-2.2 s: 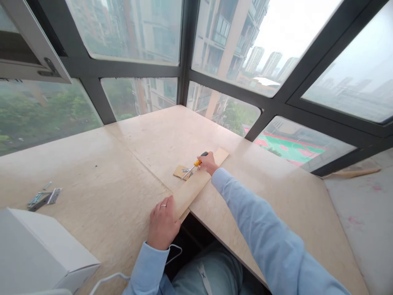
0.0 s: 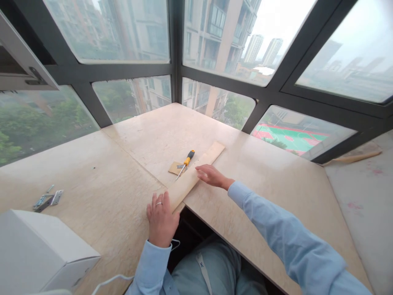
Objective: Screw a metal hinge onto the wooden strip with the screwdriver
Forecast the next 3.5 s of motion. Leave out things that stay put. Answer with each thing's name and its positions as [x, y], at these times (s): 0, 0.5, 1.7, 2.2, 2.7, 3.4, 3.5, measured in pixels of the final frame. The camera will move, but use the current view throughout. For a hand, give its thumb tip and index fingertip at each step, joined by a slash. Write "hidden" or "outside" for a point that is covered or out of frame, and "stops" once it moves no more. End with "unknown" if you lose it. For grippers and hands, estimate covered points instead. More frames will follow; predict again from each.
left hand: [174, 210]/[168, 194] [230, 239]/[231, 218] [258, 218]/[260, 218] [257, 218]/[260, 218] [258, 218]/[261, 219] stops
right hand: [198, 177]/[194, 171] [251, 200]/[246, 194] [322, 248]/[311, 242] [320, 248]/[311, 241] stops

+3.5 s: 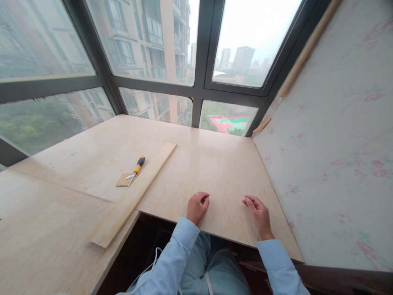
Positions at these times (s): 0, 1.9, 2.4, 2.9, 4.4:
long wooden strip: [140, 188] [146, 181] [144, 182] [154, 179] [272, 203]
left hand: [207, 198]/[210, 197] [147, 197]/[132, 186] [145, 200]/[129, 197] [155, 198]/[139, 190] [245, 226]/[238, 221]

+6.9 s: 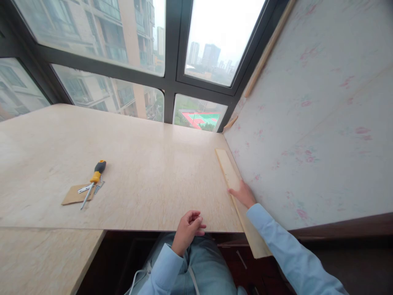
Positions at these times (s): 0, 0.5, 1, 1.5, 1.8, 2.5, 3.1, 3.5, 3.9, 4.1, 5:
left hand: [206, 215]/[201, 214] [201, 223]/[198, 219] [195, 220]/[191, 215] [193, 216]/[188, 211] [190, 211]/[187, 208] [187, 203]/[189, 201] [188, 206]/[191, 203] [180, 205]/[184, 201] [104, 188]/[107, 182] [87, 189]/[85, 184] [83, 199]/[79, 199]

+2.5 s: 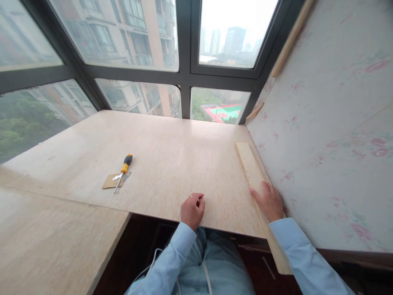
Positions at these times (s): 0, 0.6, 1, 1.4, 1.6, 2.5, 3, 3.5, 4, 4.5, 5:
small metal hinge: [117, 177] [117, 177] [117, 177] [117, 177] [117, 178] [117, 183] [135, 170] [211, 191] [225, 192] [225, 194] [225, 195]
left hand: [201, 198]/[204, 196] [202, 201]/[206, 198] [194, 199]/[199, 195] [130, 177]/[132, 173] [119, 177]/[118, 173] [117, 185]/[115, 185] [135, 173]/[135, 178] [214, 193]/[212, 199] [226, 195]/[224, 203] [229, 199]/[227, 202] [230, 200]/[229, 202]

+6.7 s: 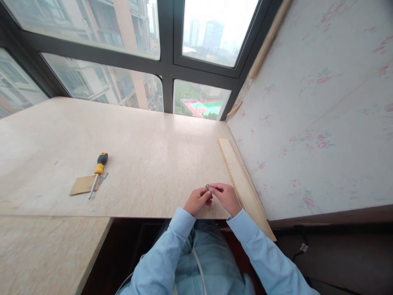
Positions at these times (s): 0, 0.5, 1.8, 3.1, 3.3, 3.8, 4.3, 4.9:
left hand: [214, 190]/[212, 196] [208, 187]/[210, 191] [210, 190]/[214, 188] [210, 191]/[210, 188] [208, 188]/[209, 188] [207, 189]/[205, 190] stops
right hand: [210, 188]/[207, 186] [208, 189]/[205, 188] [208, 187]/[208, 185] [209, 186]/[208, 183] [210, 186]/[208, 183] [207, 187]/[206, 184] [206, 187]/[205, 184] [222, 182]/[221, 176]

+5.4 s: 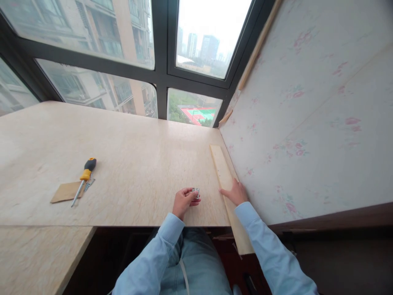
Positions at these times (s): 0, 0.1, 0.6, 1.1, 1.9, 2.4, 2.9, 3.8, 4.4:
long wooden strip: [228, 190] [227, 193] [215, 200] [212, 200] [208, 201] [204, 204] stops
small metal hinge: [196, 193] [194, 192] [203, 182] [201, 184] [198, 181] [194, 185] stops
left hand: [200, 191]/[197, 192] [199, 189]/[196, 191] [207, 178]/[200, 183] [206, 181]/[198, 184] [201, 182]/[201, 183] [198, 183]/[198, 184] [198, 184]/[197, 183] [198, 185]/[197, 184] [199, 187]/[199, 186]
right hand: [221, 190]/[232, 181] [219, 191]/[231, 181] [206, 198]/[223, 188] [201, 202]/[219, 191] [198, 203]/[217, 190] [194, 205]/[214, 190] [206, 187]/[216, 181] [197, 181]/[202, 178] [197, 183]/[203, 179]

